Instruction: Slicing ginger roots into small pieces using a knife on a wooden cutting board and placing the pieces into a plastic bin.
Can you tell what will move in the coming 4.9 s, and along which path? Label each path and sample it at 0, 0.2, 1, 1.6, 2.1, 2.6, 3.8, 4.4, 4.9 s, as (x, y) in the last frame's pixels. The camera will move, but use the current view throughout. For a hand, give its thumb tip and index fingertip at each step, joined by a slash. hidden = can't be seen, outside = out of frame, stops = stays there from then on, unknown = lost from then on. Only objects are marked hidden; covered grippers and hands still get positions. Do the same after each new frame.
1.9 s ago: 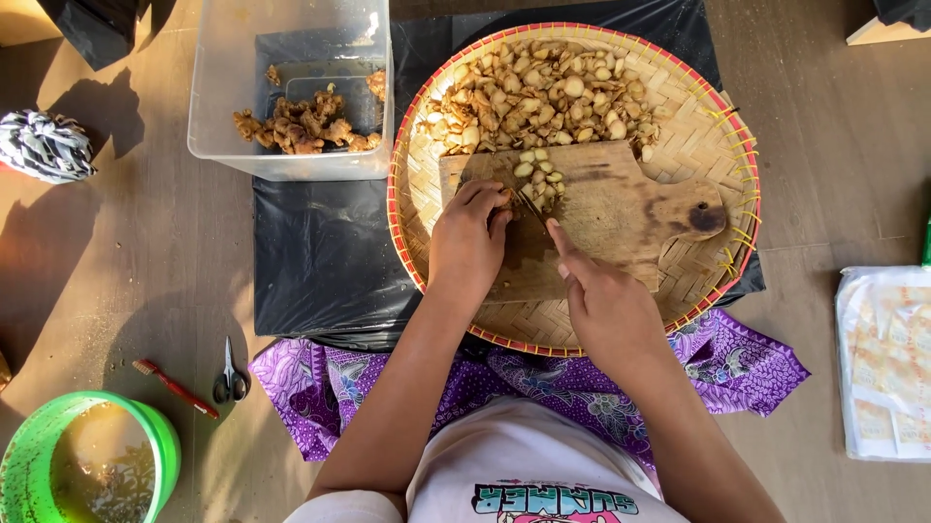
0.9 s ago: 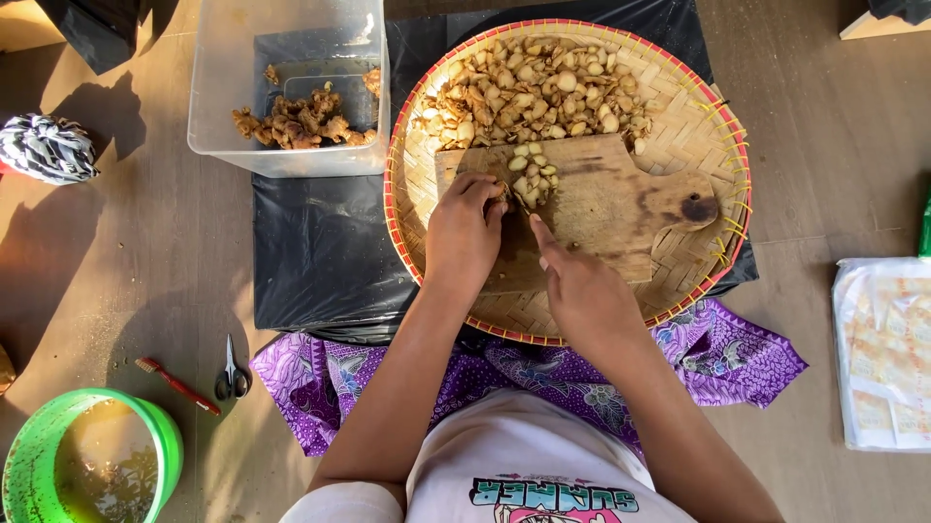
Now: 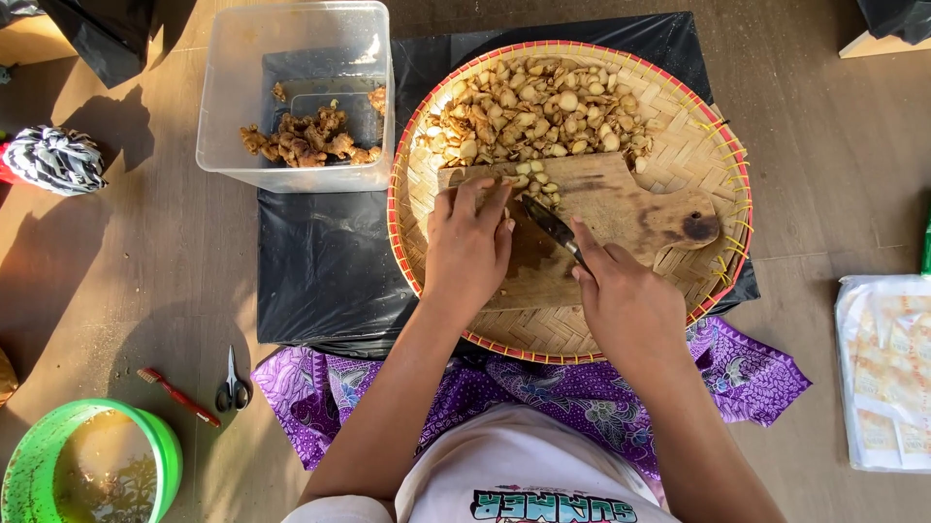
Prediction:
small kitchen knife: (567, 241) (573, 257) (540, 239) (547, 232) (524, 225) (535, 226) (545, 232) (522, 211) (537, 231)
left hand: (506, 223)/(509, 188) (511, 230)/(489, 191) (505, 226)/(509, 219) (504, 228)/(504, 224) (503, 227)/(503, 225) (504, 230)/(502, 224) (504, 232)/(509, 208) stops
right hand: (583, 273)/(576, 221) (589, 281)/(580, 252) (566, 280)/(540, 235) (575, 266)/(552, 232) (549, 264)/(525, 223) (566, 263)/(538, 228) (571, 274)/(546, 230) (547, 251)/(527, 223) (563, 277)/(539, 235)

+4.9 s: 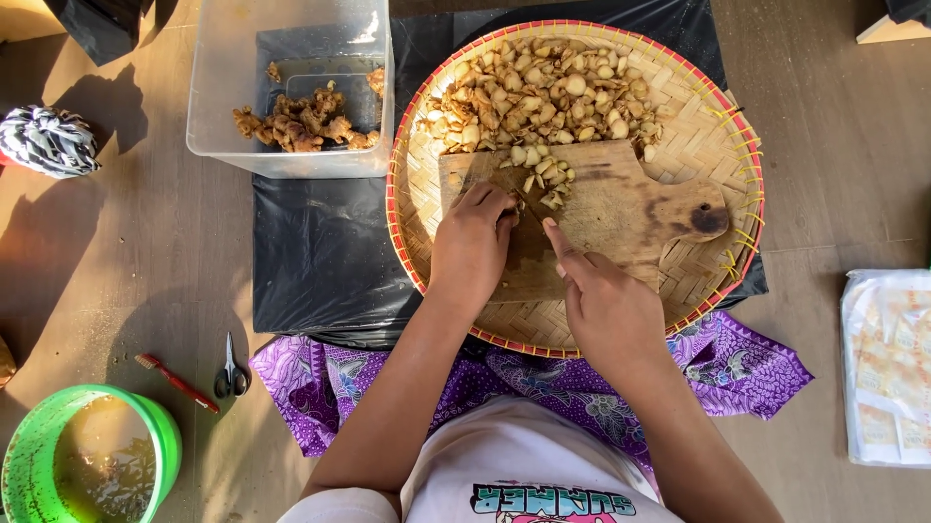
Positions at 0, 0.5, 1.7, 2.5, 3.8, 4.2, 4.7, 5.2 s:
small kitchen knife: (545, 224) (524, 198) (543, 222) (527, 203) (568, 226) (589, 255) (560, 226) (567, 240)
left hand: (509, 220)/(512, 205) (509, 220)/(512, 206) (507, 211)/(509, 208) (508, 210)/(510, 209) (502, 221)/(541, 183) (500, 221)/(526, 186) (507, 224)/(505, 203) (511, 226)/(515, 196)
right hand: (571, 271)/(548, 227) (550, 231)/(531, 205) (577, 264)/(547, 230) (548, 245)/(528, 210) (595, 260)/(560, 226) (622, 286)/(594, 254) (580, 248)/(557, 220) (591, 268)/(568, 226)

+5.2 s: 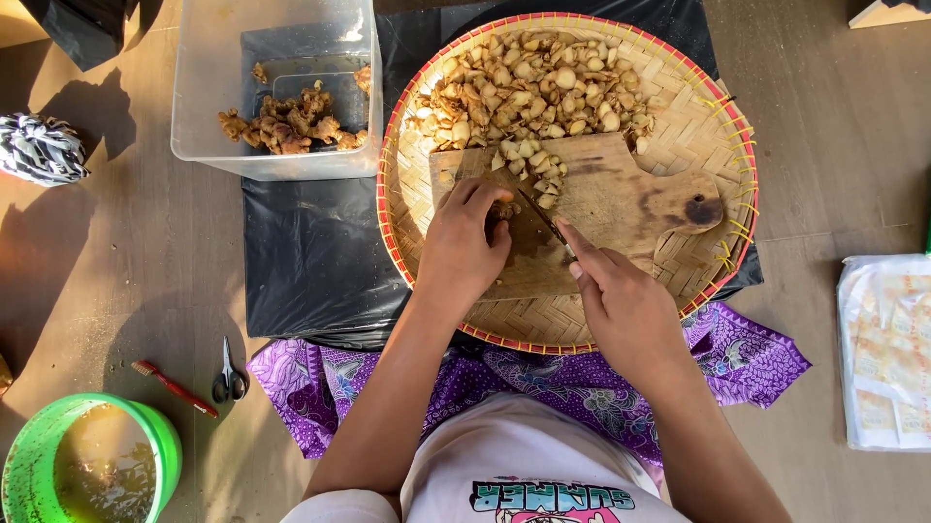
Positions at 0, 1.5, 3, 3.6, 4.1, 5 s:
small kitchen knife: (559, 237) (534, 221) stops
left hand: (502, 223)/(506, 193) (503, 210)/(505, 207) stops
right hand: (583, 264)/(559, 222) (557, 265)/(538, 243) (568, 264)/(545, 220) (564, 263)/(539, 228) (562, 267)/(539, 216) (560, 264)/(541, 234)

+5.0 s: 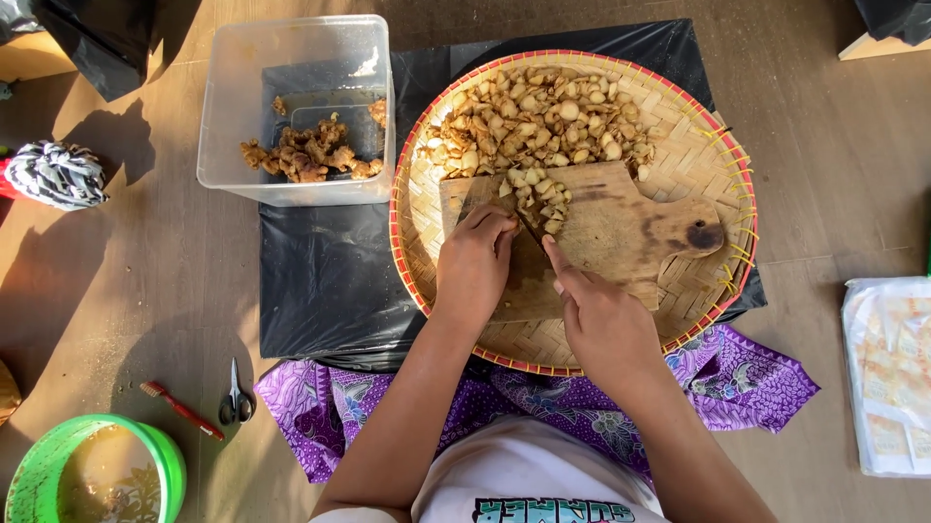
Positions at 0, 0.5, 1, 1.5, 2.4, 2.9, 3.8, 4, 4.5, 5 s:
right hand: (565, 288)/(545, 259) (551, 289)/(534, 240) (564, 303)/(547, 259) (579, 306)/(557, 267) (552, 284)/(535, 242) (566, 290)/(543, 250) (564, 303)/(542, 259) (575, 296)/(549, 258) (567, 303)/(545, 253) (547, 276)/(530, 241)

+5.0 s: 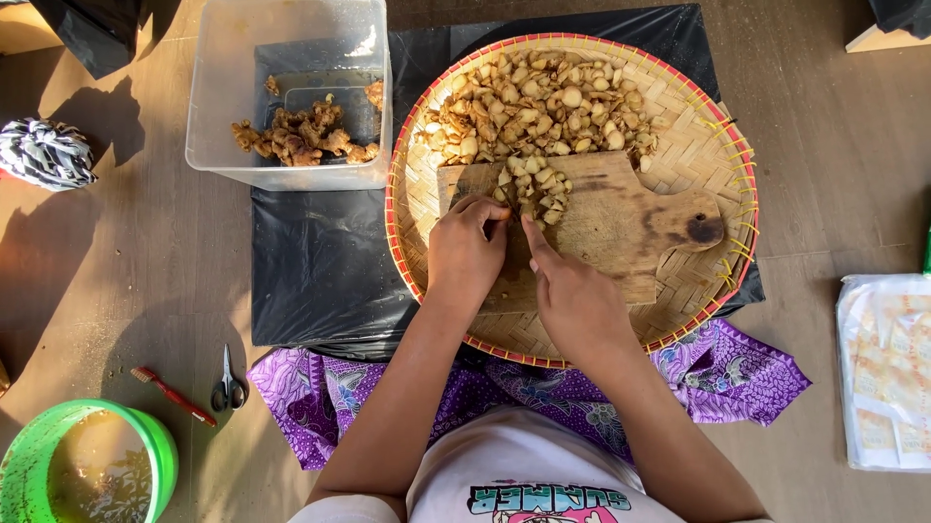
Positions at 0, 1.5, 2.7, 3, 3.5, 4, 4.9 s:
small kitchen knife: (525, 222) (529, 236) (550, 251) (538, 239) (536, 240) (520, 219) (531, 236)
left hand: (500, 223)/(503, 217) (497, 224)/(487, 207) (505, 220)/(507, 218) stops
right hand: (541, 263)/(524, 228) (554, 273)/(530, 240) (565, 276)/(545, 236) (558, 286)/(535, 235) (557, 289)/(533, 236) (538, 259)/(520, 220) (555, 283)/(532, 233)

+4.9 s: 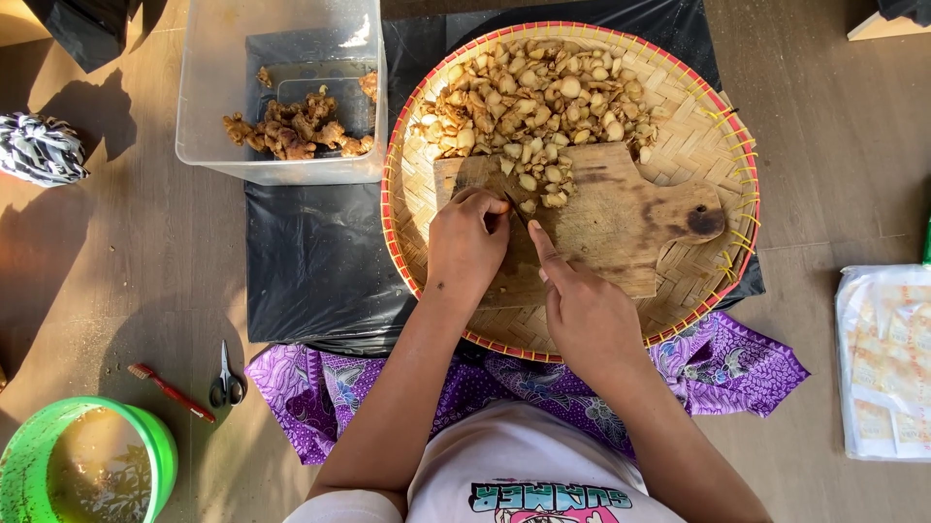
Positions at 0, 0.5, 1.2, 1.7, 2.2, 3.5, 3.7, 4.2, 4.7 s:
small kitchen knife: (531, 228) (524, 221) (539, 233) (527, 222) (529, 227) (533, 230) (529, 228) (552, 251) (567, 259)
left hand: (503, 217)/(503, 214) (502, 213)/(504, 212) (499, 212)/(502, 209) (498, 214)/(501, 211) (500, 210)/(502, 208) (501, 217)/(499, 213) (501, 218)/(499, 214) (501, 194)/(508, 193) (518, 215)/(523, 207)
right hand: (555, 277)/(532, 225) (548, 267)/(526, 228) (561, 274)/(538, 235) (553, 269)/(527, 219) (553, 274)/(529, 234) (556, 274)/(533, 229) (551, 273)/(530, 227) (579, 287)/(554, 256) (594, 280)/(566, 253)

